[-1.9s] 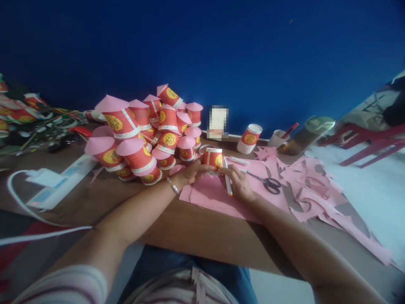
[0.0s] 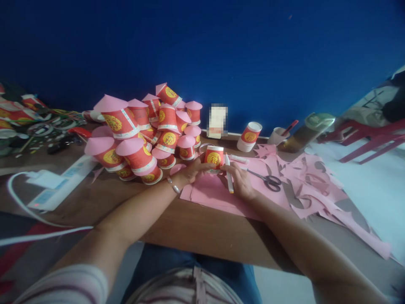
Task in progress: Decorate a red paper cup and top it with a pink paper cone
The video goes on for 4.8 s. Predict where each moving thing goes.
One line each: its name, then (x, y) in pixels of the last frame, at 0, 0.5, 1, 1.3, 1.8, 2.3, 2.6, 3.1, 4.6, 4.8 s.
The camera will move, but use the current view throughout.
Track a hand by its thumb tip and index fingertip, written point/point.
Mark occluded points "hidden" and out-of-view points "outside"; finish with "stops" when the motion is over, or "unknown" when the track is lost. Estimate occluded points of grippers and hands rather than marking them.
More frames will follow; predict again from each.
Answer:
white marker with orange end: (229, 174) (229, 173) (228, 171) (229, 173) (229, 173) (229, 177) (223, 198) (236, 191) (232, 188) (232, 188)
left hand: (219, 167)/(222, 152) (216, 165)/(222, 155) (211, 162)/(218, 154) (214, 162)/(218, 153) (215, 164)/(219, 154) (210, 152)/(213, 153) (209, 153)/(216, 154) (213, 156)/(214, 156) (214, 162)/(218, 160) (215, 162)/(219, 160)
right hand: (220, 174)/(219, 167) (221, 173)/(219, 166) (219, 172)/(218, 165) (223, 172)/(218, 167) (225, 172)/(220, 167) (221, 177)/(218, 171) (212, 196)/(207, 185) (222, 180)/(221, 179) (223, 176)/(221, 180) (223, 176)/(221, 180)

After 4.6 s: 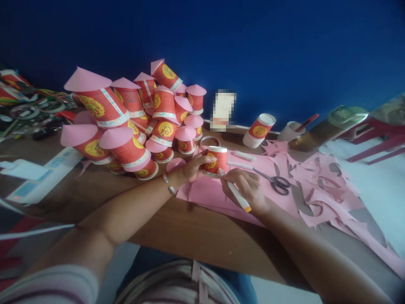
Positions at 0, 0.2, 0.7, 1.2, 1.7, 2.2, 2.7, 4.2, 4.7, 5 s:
white marker with orange end: (235, 192) (235, 192) (237, 191) (235, 192) (237, 194) (236, 191) (234, 193) (230, 199) (238, 197) (238, 196)
left hand: (216, 159)/(221, 157) (217, 159)/(222, 157) (216, 159)/(217, 160) (216, 159)/(213, 162) (217, 159)/(216, 158) (218, 160)/(217, 160) (217, 160)/(217, 159) (220, 159)/(221, 160) (214, 154)/(217, 156) (214, 155)/(220, 156)
right hand: (225, 177)/(223, 182) (225, 177)/(223, 182) (226, 176)/(225, 181) (226, 176)/(225, 184) (225, 178)/(225, 184) (225, 176)/(224, 183) (224, 178)/(223, 184) (217, 186)/(216, 188) (226, 181)/(225, 187) (226, 180)/(225, 186)

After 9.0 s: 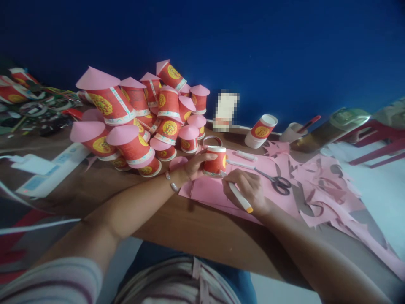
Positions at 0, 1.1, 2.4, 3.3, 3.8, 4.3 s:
white marker with orange end: (237, 193) (238, 195) (231, 199) (237, 197) (235, 195) (233, 195)
right hand: (228, 178)/(226, 184) (229, 178)/(227, 185) (218, 187)/(216, 187) (222, 183)/(223, 186) stops

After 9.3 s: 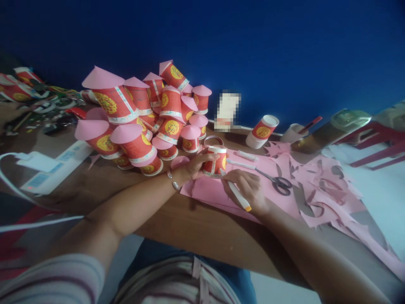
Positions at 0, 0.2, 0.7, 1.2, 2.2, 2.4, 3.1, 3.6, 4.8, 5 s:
white marker with orange end: (237, 192) (237, 190) (237, 192) (237, 194) (235, 193) (236, 193) (239, 193) (238, 192) (244, 194) (245, 188)
right hand: (225, 178)/(224, 181) (226, 177)/(224, 180) (227, 177)/(225, 182) (226, 180)/(224, 183) (224, 179)/(223, 184) (225, 179)/(224, 184) (228, 178)/(227, 184) (228, 177)/(225, 183) (230, 177)/(228, 181) (232, 173)/(228, 172)

